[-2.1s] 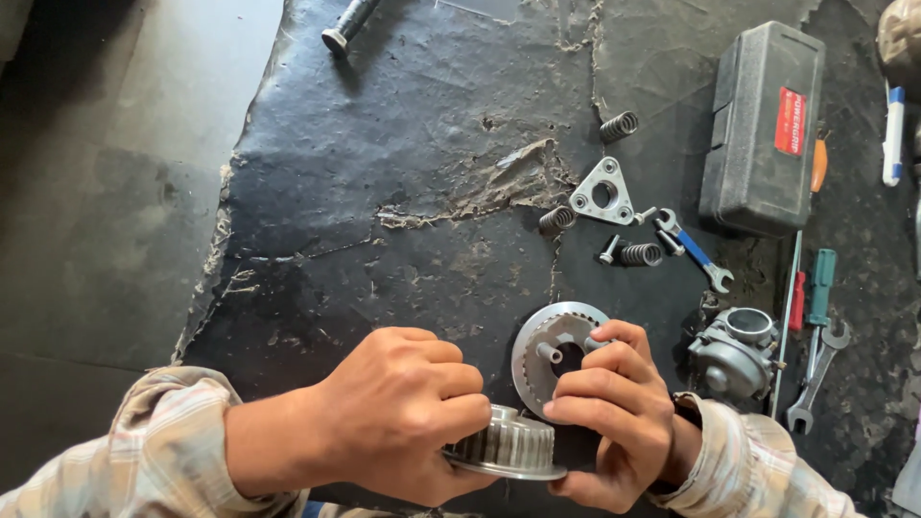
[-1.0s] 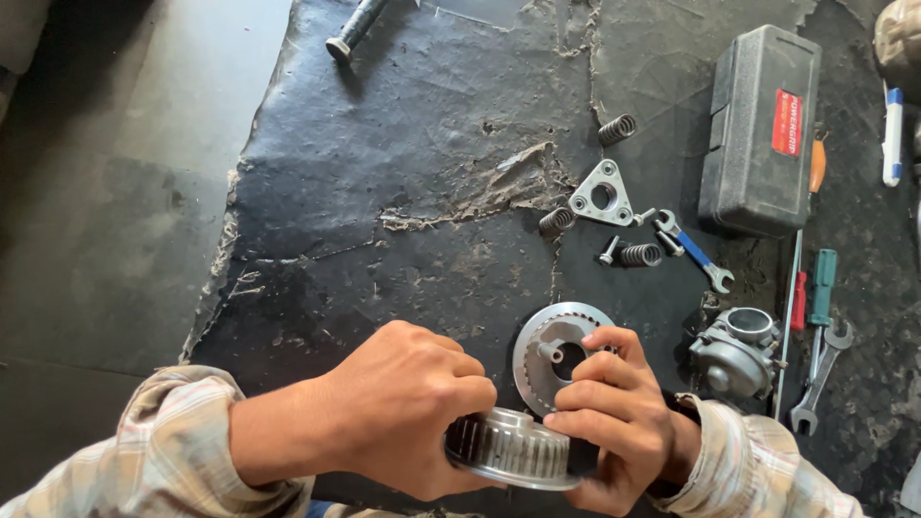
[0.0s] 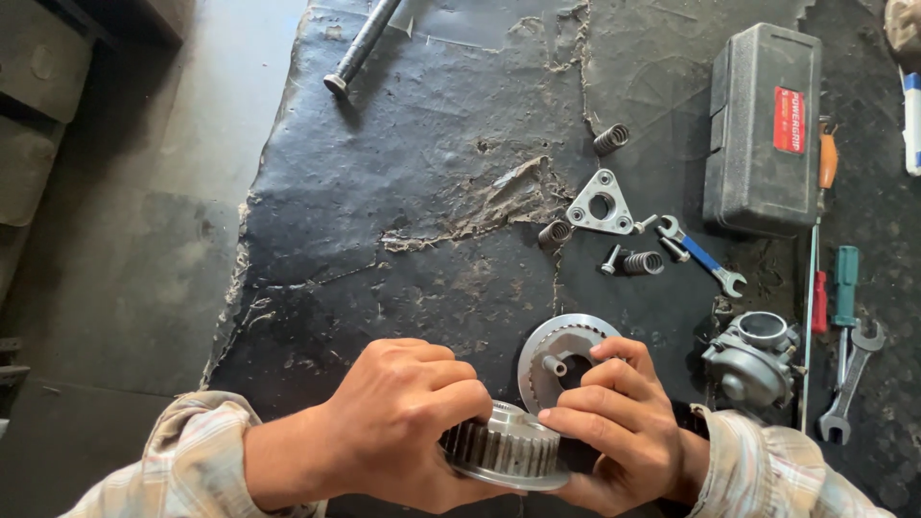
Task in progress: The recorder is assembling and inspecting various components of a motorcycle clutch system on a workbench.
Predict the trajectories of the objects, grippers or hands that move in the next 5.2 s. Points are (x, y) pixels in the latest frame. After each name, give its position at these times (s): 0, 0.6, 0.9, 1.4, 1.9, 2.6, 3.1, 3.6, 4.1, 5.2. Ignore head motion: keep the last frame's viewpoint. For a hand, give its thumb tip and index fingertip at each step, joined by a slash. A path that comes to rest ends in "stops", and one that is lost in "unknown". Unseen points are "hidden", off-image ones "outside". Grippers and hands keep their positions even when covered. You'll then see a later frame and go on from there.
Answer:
splined metal clutch hub: (504, 448) (500, 452) (500, 459) (512, 443) (481, 446) (480, 441) (483, 442) (484, 436) (497, 413) (447, 308)
left hand: (505, 474)/(459, 428) (500, 485)/(478, 432) (497, 485)/(476, 438) (466, 456)/(438, 414) (478, 473)/(432, 424) (482, 462)/(430, 417) (480, 462)/(429, 421) (480, 468)/(438, 416) (496, 499)/(501, 360) (422, 274)/(461, 265)
right hand: (544, 464)/(547, 412) (543, 465)/(537, 417) (542, 479)/(550, 418) (545, 465)/(552, 428) (524, 490)/(532, 418) (519, 482)/(532, 415) (523, 479)/(534, 415) (529, 466)/(538, 411) (523, 482)/(547, 419) (594, 449)/(576, 302)

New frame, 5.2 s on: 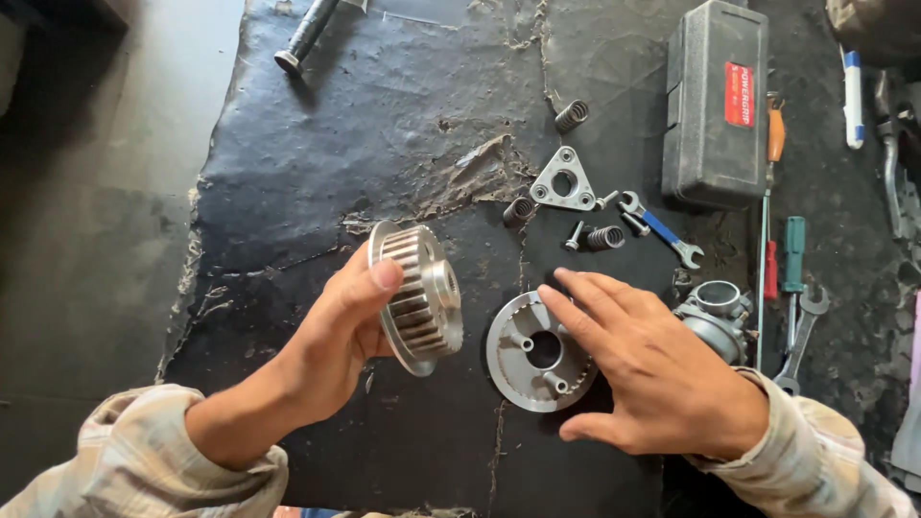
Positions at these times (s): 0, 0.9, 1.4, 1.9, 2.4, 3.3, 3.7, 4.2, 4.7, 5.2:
splined metal clutch hub: (416, 296) (431, 334) (437, 347) (456, 370) (447, 337) (459, 314) (460, 302) (456, 316) stops
round clutch pressure plate with three posts: (543, 350) (577, 354) (584, 344) (580, 341) (579, 353) (614, 317) (623, 310) (616, 322) stops
left hand: (385, 261)/(430, 253) (373, 287)/(463, 282) (376, 318)/(468, 270) (428, 348)/(489, 301) (415, 287)/(470, 307) (391, 239)/(504, 267) (384, 234)/(501, 259) (384, 242)/(503, 274) stops
right hand: (570, 433)/(547, 286) (609, 423)/(600, 247) (606, 420)/(634, 218) (612, 411)/(617, 218) (643, 393)/(549, 276) (700, 255)/(550, 281) (711, 255)/(560, 267) (702, 264)/(550, 280) (697, 267)/(547, 279) (694, 263)/(542, 280)

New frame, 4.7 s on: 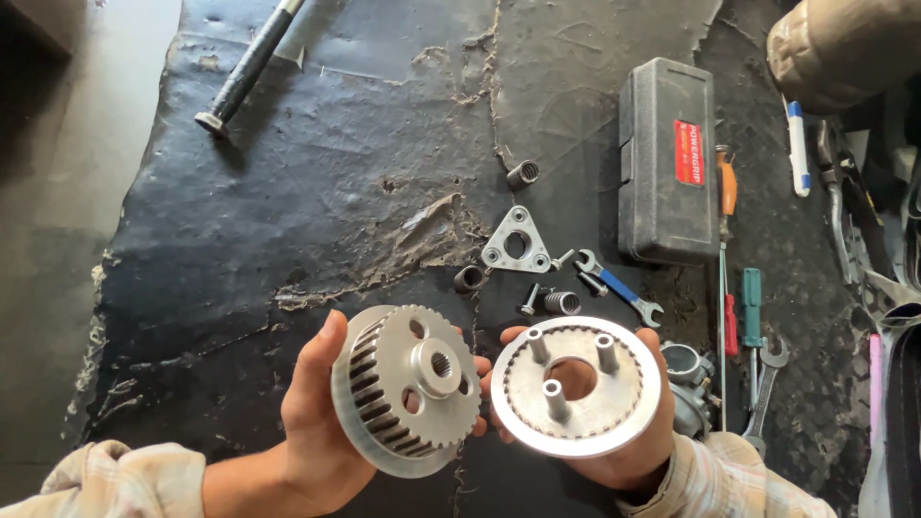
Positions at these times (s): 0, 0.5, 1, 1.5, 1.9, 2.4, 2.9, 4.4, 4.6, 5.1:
splined metal clutch hub: (407, 390) (404, 393) (441, 383) (468, 394) (472, 403) (482, 407) (477, 419) (468, 408) (462, 394) (464, 386)
round clutch pressure plate with three posts: (576, 386) (573, 386) (574, 384) (538, 404) (529, 411) (530, 411) (526, 438) (534, 434) (550, 419) (551, 396)
left hand: (324, 310)/(456, 339) (329, 313)/(454, 336) (409, 370)/(463, 306) (456, 424)/(462, 307) (467, 456)/(470, 317) (478, 474)/(480, 319) (460, 514)/(516, 322) (436, 414)/(506, 335) (430, 415)/(507, 316) (432, 478)/(472, 286)
right hand: (656, 324)/(507, 335) (653, 323)/(502, 337) (598, 465)/(585, 280) (528, 496)/(581, 320) (522, 507)/(570, 324) (524, 509)/(570, 324) (493, 511)/(594, 363) (514, 513)/(583, 354) (531, 507)/(610, 330) (535, 494)/(560, 295)

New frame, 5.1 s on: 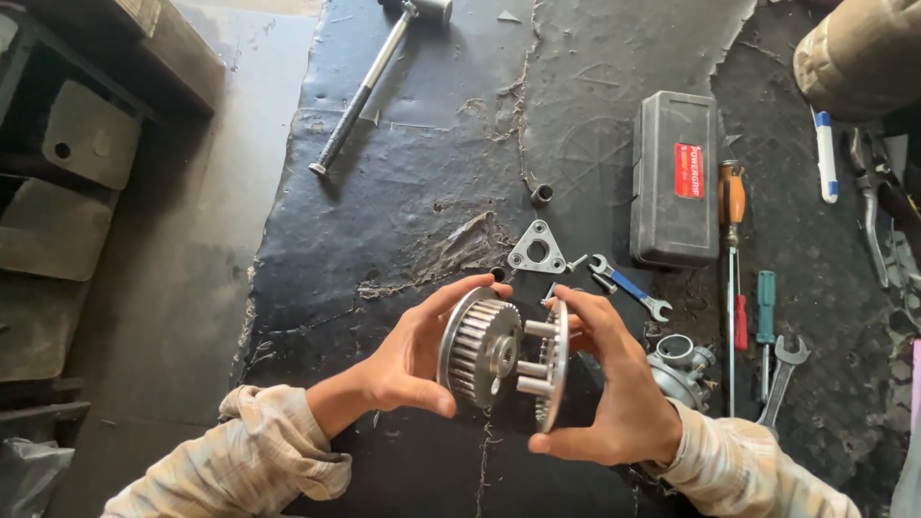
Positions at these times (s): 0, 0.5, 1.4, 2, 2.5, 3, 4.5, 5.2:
splined metal clutch hub: (479, 351) (495, 356) (510, 362) (504, 368) (506, 370) (506, 375) (510, 384) (509, 386)
left hand: (448, 409)/(494, 277) (481, 437)/(496, 290) (505, 450)/(492, 291) (508, 450)/(508, 307) (506, 452)/(512, 309) (504, 449)/(507, 321) (505, 461)/(505, 326) (503, 453)/(502, 328)
right hand: (535, 440)/(562, 286) (527, 435)/(548, 288) (539, 427)/(525, 298) (546, 420)/(512, 304) (545, 421)/(515, 303) (539, 435)/(514, 310) (544, 447)/(519, 312) (544, 450)/(520, 316)

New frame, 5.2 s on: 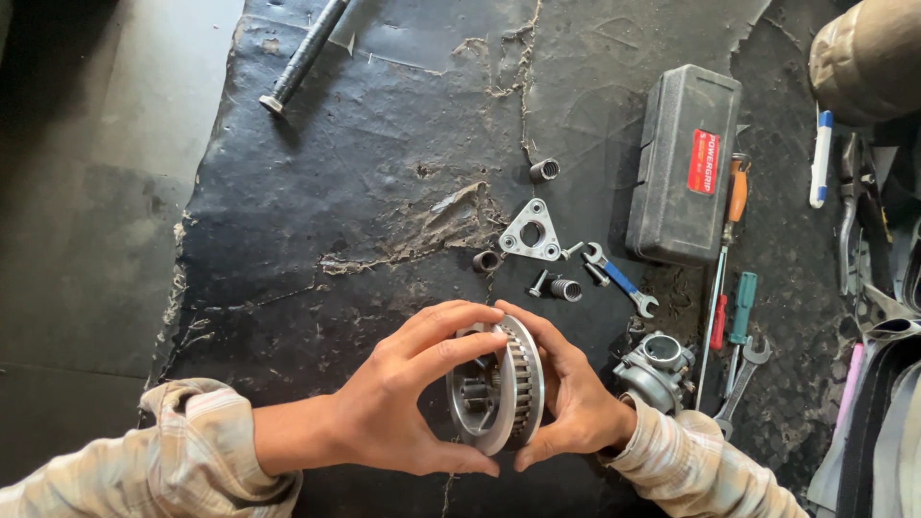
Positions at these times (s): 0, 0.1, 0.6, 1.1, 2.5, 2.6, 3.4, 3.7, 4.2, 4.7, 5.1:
splined metal clutch hub: (489, 386) (490, 385) (492, 391) (479, 395) (464, 384) (463, 384) (453, 409) stops
round clutch pressure plate with three posts: (530, 381) (530, 380) (531, 387) (502, 399) (465, 385) (464, 385) (453, 407) stops
clutch coil spring: (486, 262) (486, 262) (486, 262) (486, 262) (486, 262) (486, 262) (486, 262) (482, 266) (451, 383) (450, 385) (441, 387)
clutch coil spring: (566, 289) (566, 289) (566, 289) (566, 289) (566, 289) (566, 289) (566, 289) (561, 293) (501, 398) (495, 402) (495, 406)
left hand: (487, 471)/(501, 338) (488, 471)/(502, 339) (487, 467)/(505, 347) (463, 456)/(504, 335) (394, 403)/(482, 302) (390, 405)/(479, 303) (471, 302)/(473, 243) (464, 299)/(474, 244) (415, 408)/(493, 353) (414, 406)/(501, 360) (409, 416)/(503, 351)
right hand: (528, 462)/(502, 305) (529, 460)/(502, 304) (523, 472)/(508, 311) (479, 446)/(499, 316) (497, 409)/(530, 346) (494, 405)/(529, 337) (545, 323)/(551, 289) (547, 319)/(546, 293) (493, 438)/(489, 376) (481, 439)/(475, 388) (483, 455)/(468, 389)

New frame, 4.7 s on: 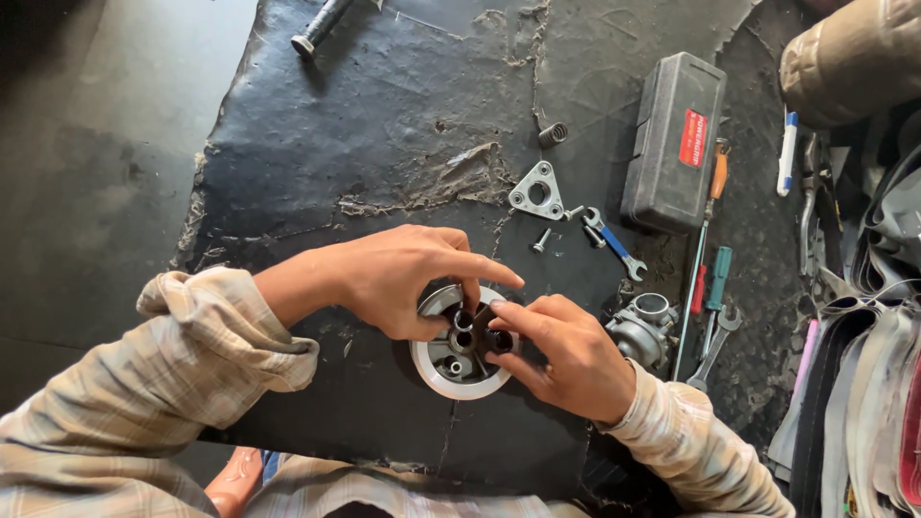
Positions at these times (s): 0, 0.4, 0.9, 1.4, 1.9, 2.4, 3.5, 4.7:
clutch coil spring: (553, 135) (553, 135) (553, 135) (553, 135) (553, 135) (553, 138) (462, 366) (458, 363)
left hand: (437, 325)/(523, 280) (433, 334)/(527, 268) (436, 334)/(527, 262) (431, 341)/(522, 260) (434, 216)/(447, 169) (436, 210)/(444, 158) (432, 219)/(443, 149) (435, 223)/(448, 153)
right hand: (496, 361)/(499, 303) (501, 372)/(497, 299) (497, 356)/(506, 286) (497, 376)/(508, 290) (578, 250)/(582, 218) (549, 157)/(562, 121) (465, 379)/(472, 338) (458, 385)/(465, 339)

